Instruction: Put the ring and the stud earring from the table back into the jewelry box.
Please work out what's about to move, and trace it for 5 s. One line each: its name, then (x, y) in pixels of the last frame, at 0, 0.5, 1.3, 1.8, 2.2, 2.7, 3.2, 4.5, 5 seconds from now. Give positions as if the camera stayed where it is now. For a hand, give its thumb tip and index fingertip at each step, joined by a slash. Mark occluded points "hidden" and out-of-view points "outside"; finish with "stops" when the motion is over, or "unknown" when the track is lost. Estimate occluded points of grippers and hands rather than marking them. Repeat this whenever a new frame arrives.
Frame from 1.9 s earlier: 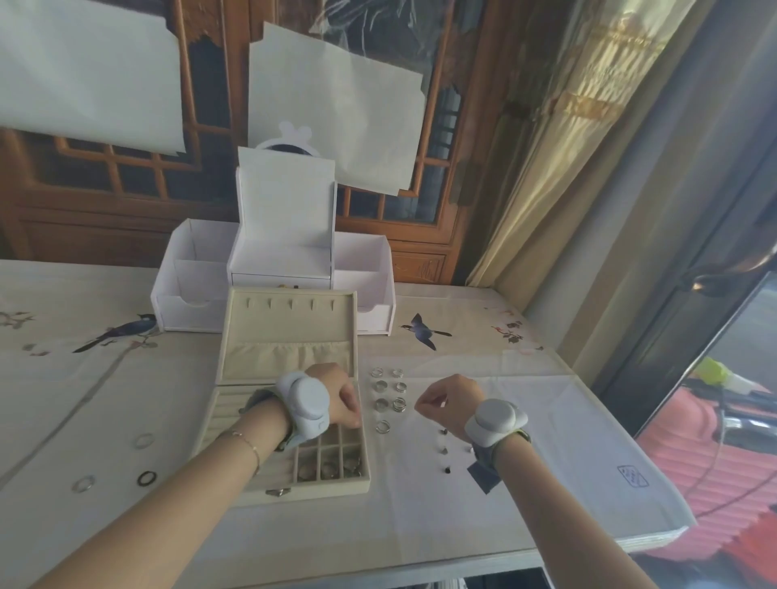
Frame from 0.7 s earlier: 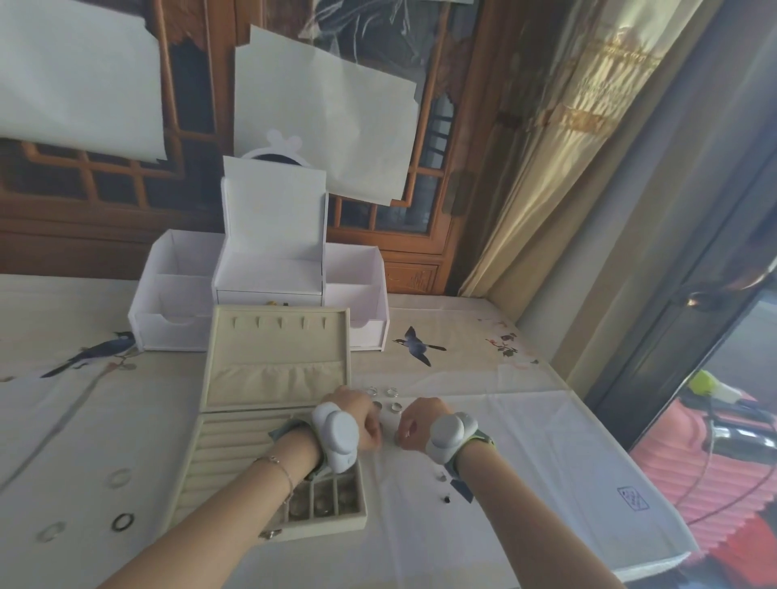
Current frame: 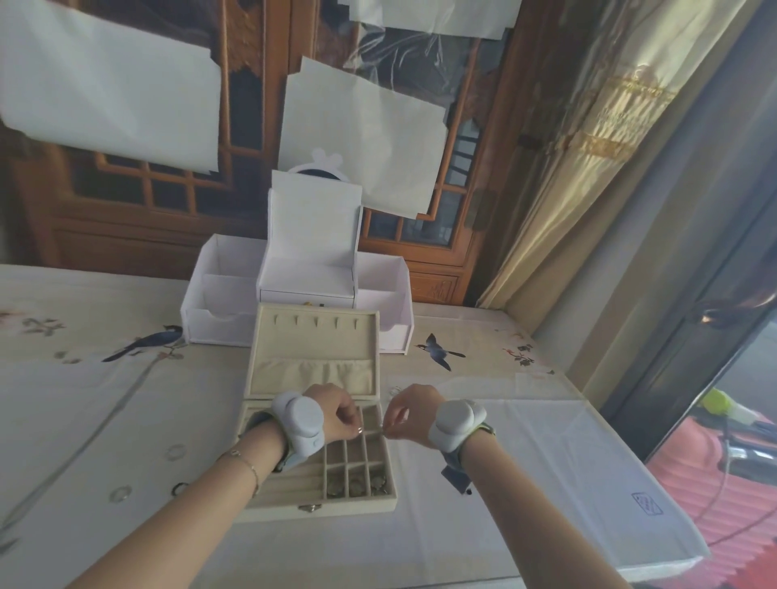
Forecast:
silver ring: (382, 430) (372, 447) (374, 453) stops
silver ring: (401, 423) (401, 423) (401, 423) (401, 423) (401, 423) hidden hidden (344, 442) (339, 446)
silver ring: (419, 406) (419, 406) (419, 406) (419, 406) (419, 406) (419, 406) hidden (384, 404) (386, 408)
left hand: (358, 425)/(354, 423) (353, 429)/(349, 431) (353, 432)/(355, 441) (355, 440)/(354, 444) (378, 404)/(378, 408) (402, 416)/(402, 415) (398, 414)/(398, 414) (340, 431)/(342, 434) (333, 444)/(331, 448)
right hand: (384, 425)/(385, 426) (379, 439)/(378, 445) (397, 406)/(394, 410) (417, 407)/(415, 412) (433, 403)/(430, 409) (427, 403)/(420, 405) (423, 411)/(420, 413) (388, 397)/(389, 403) (388, 401)/(390, 406)

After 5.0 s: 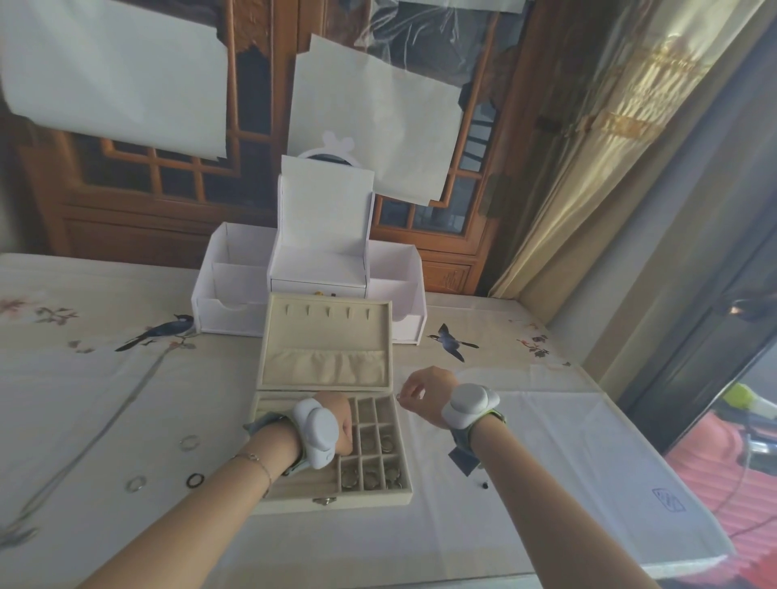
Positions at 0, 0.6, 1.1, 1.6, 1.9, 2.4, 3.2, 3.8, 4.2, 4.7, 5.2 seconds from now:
silver ring: (399, 400) (375, 405) (345, 431) hidden hidden hidden hidden hidden hidden hidden hidden
silver ring: (413, 396) (413, 396) (413, 396) (413, 396) (413, 396) (413, 396) (408, 386) (403, 379) (376, 384) (352, 395) (361, 399)
thin silver ring: (428, 383) (428, 383) (428, 383) (428, 383) (428, 383) (428, 383) (422, 384) (417, 384) (388, 387) hidden hidden
left hand: (346, 435)/(344, 439) (350, 413)/(346, 424) (332, 402)/(319, 409) (333, 409)/(320, 415) (334, 410)/(318, 415) (359, 396)/(357, 404) (417, 382)/(415, 386) (401, 374)/(400, 376) (373, 377)/(373, 379) (350, 387)/(353, 387) (362, 392)/(359, 391)
right hand: (402, 393)/(403, 398) (371, 398)/(374, 402) (347, 426)/(351, 436) (352, 429)/(363, 438) (347, 430)/(351, 441) (410, 368)/(411, 375) (433, 378)/(428, 380) (423, 381)/(428, 393) (391, 389)/(396, 396) (388, 400)/(391, 410) (389, 402)/(395, 415)

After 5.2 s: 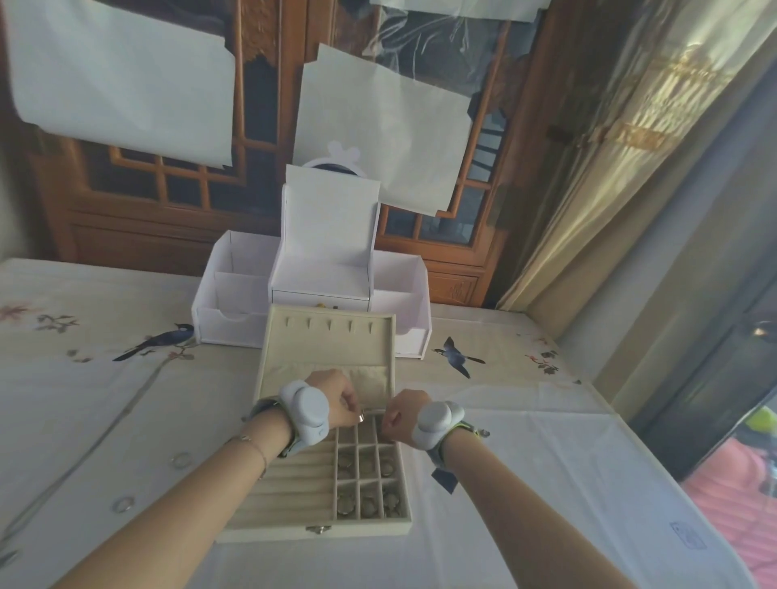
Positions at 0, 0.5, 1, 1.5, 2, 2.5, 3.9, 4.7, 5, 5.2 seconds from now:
silver ring: (361, 418) (374, 426) (370, 431) stops
thin silver ring: (411, 400) (411, 400) (411, 400) (405, 403) (398, 407) (391, 411) hidden hidden hidden hidden
left hand: (362, 411)/(359, 409) (372, 416)/(372, 418) (362, 426)/(363, 429) (356, 398)/(354, 402) (323, 398)/(324, 403) (322, 401)/(323, 407) (292, 415)/(291, 419) (460, 484)/(462, 483) (480, 491)/(496, 494) (482, 503)/(498, 508)
right hand: (391, 421)/(397, 434) (425, 402)/(424, 415) (445, 403)/(441, 410) (411, 396)/(410, 396) (414, 402)/(412, 407) (391, 403)/(389, 409) (361, 418)/(361, 426) (521, 494)/(519, 501) (535, 514)/(525, 511) (525, 513)/(520, 521)

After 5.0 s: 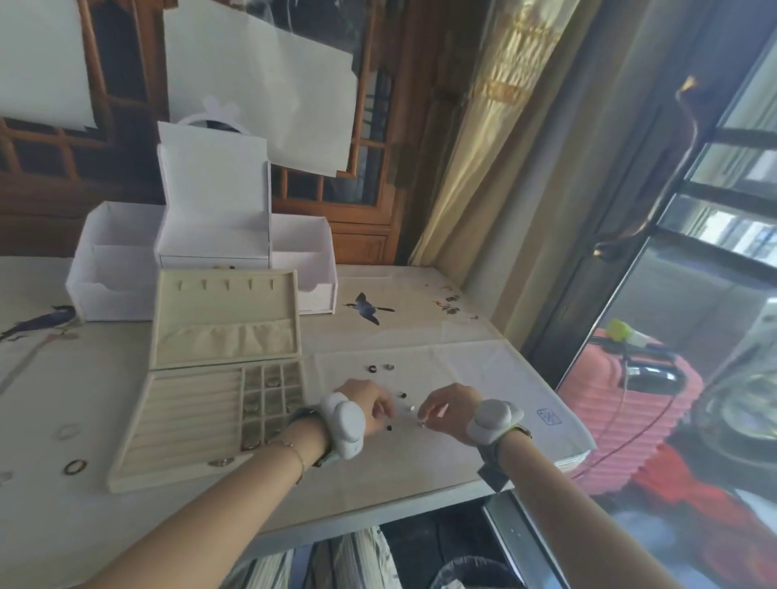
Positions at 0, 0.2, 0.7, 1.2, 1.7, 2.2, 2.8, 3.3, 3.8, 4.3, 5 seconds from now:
black stud earring: (388, 427) (388, 426) (387, 422) (385, 417) (297, 400) (200, 422) (176, 440) (171, 441) (166, 441) stops
dark stud earring: (421, 425) (419, 424) (414, 422) (409, 420) (320, 401) (221, 420) (199, 438) stops
left hand: (377, 409)/(394, 410) (381, 419)/(397, 422) (384, 421)/(395, 424) (374, 418)/(382, 419) (294, 395)/(301, 395) (194, 418)/(204, 417) (166, 428)/(183, 433) (167, 433)/(175, 436) (171, 436)/(175, 433) (194, 399)/(199, 398) (341, 389)/(344, 387)
right hand: (428, 420)/(421, 421) (420, 421)/(413, 427) (420, 427)/(415, 429) (412, 420)/(410, 422) (324, 402)/(318, 405) (222, 417)/(218, 421) (199, 434)/(189, 443) (196, 435)/(196, 437) (204, 435)/(201, 428) (231, 394)/(238, 388) (386, 384)/(387, 382)

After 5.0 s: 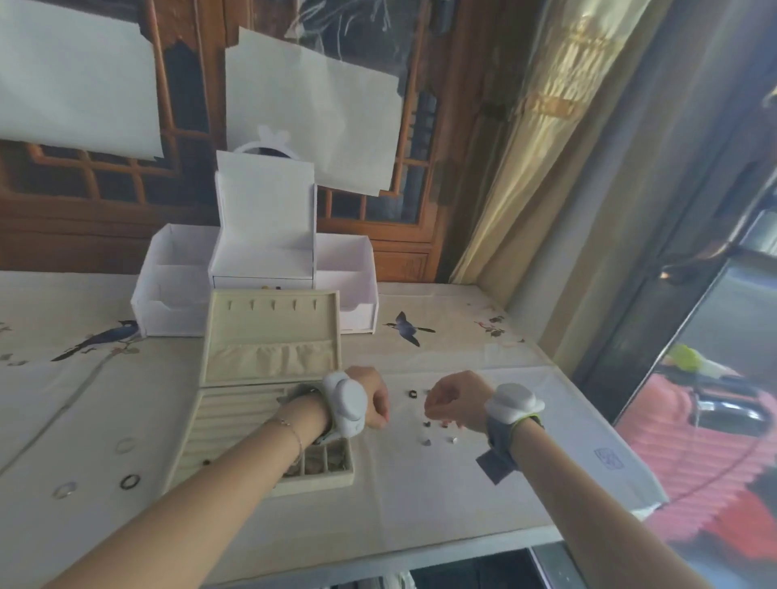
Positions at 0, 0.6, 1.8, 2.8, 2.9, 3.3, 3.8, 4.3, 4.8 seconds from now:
pale stud earring: (426, 442) hidden (356, 409) hidden hidden hidden hidden (209, 449) (209, 449)
pale stud earring: (453, 440) (456, 440) (364, 409) hidden hidden hidden hidden (246, 446) (246, 446)
left hand: (382, 417)/(385, 414) (422, 429)/(432, 433) (351, 402)/(357, 403) (224, 434)/(232, 437) (222, 438)/(226, 442) (226, 436)/(228, 441) (220, 441)/(224, 440) (233, 422)/(232, 422) (313, 397)/(314, 394)
right hand: (428, 413)/(429, 412) (458, 444)/(452, 448) (369, 409)/(360, 410) (245, 443)/(244, 445) (244, 447)/(245, 448) (245, 447)/(269, 443) (247, 446)/(257, 443) (268, 421)/(272, 420) (354, 389)/(355, 390)

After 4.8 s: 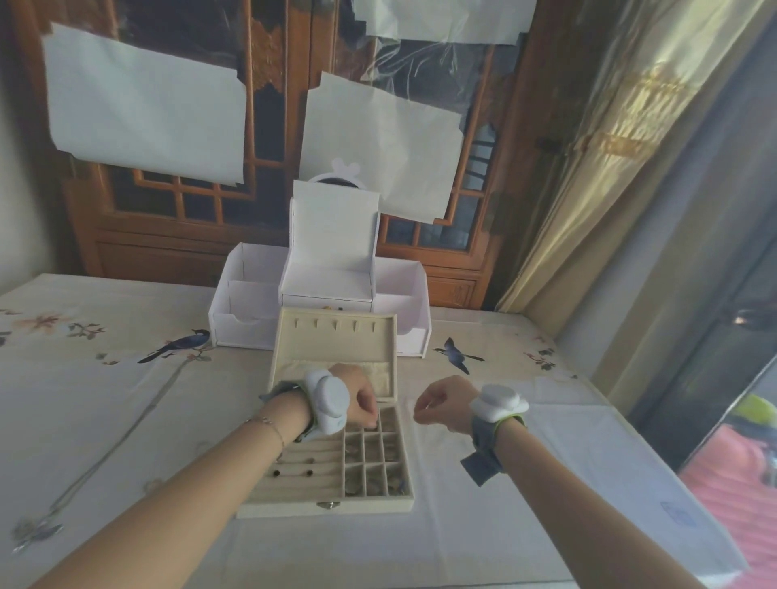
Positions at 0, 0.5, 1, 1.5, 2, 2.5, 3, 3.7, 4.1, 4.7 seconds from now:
small dark stud earring: (482, 456) (482, 456) (466, 448) (450, 439) (433, 429) (338, 424) (294, 444) hidden hidden (280, 450)
small dark stud earring: (500, 458) (500, 458) (485, 450) (469, 442) (453, 434) (358, 428) (311, 446) hidden hidden (313, 448)
left hand: (376, 419)/(375, 416) (453, 433)/(457, 433) (484, 451)/(485, 449) (471, 448)/(476, 447) (429, 422)/(433, 425) (330, 415)/(335, 417) (290, 434)/(298, 440) (290, 438)/(295, 438) (289, 443)/(292, 440) (320, 414)/(325, 415)
right hand: (414, 414)/(417, 415) (495, 441)/(489, 446) (505, 462)/(496, 467) (501, 466)/(498, 472) (458, 436)/(451, 441) (357, 426)/(351, 427) (310, 447)/(304, 449) (305, 451)/(319, 449) (309, 450)/(313, 445) (347, 417)/(354, 413)

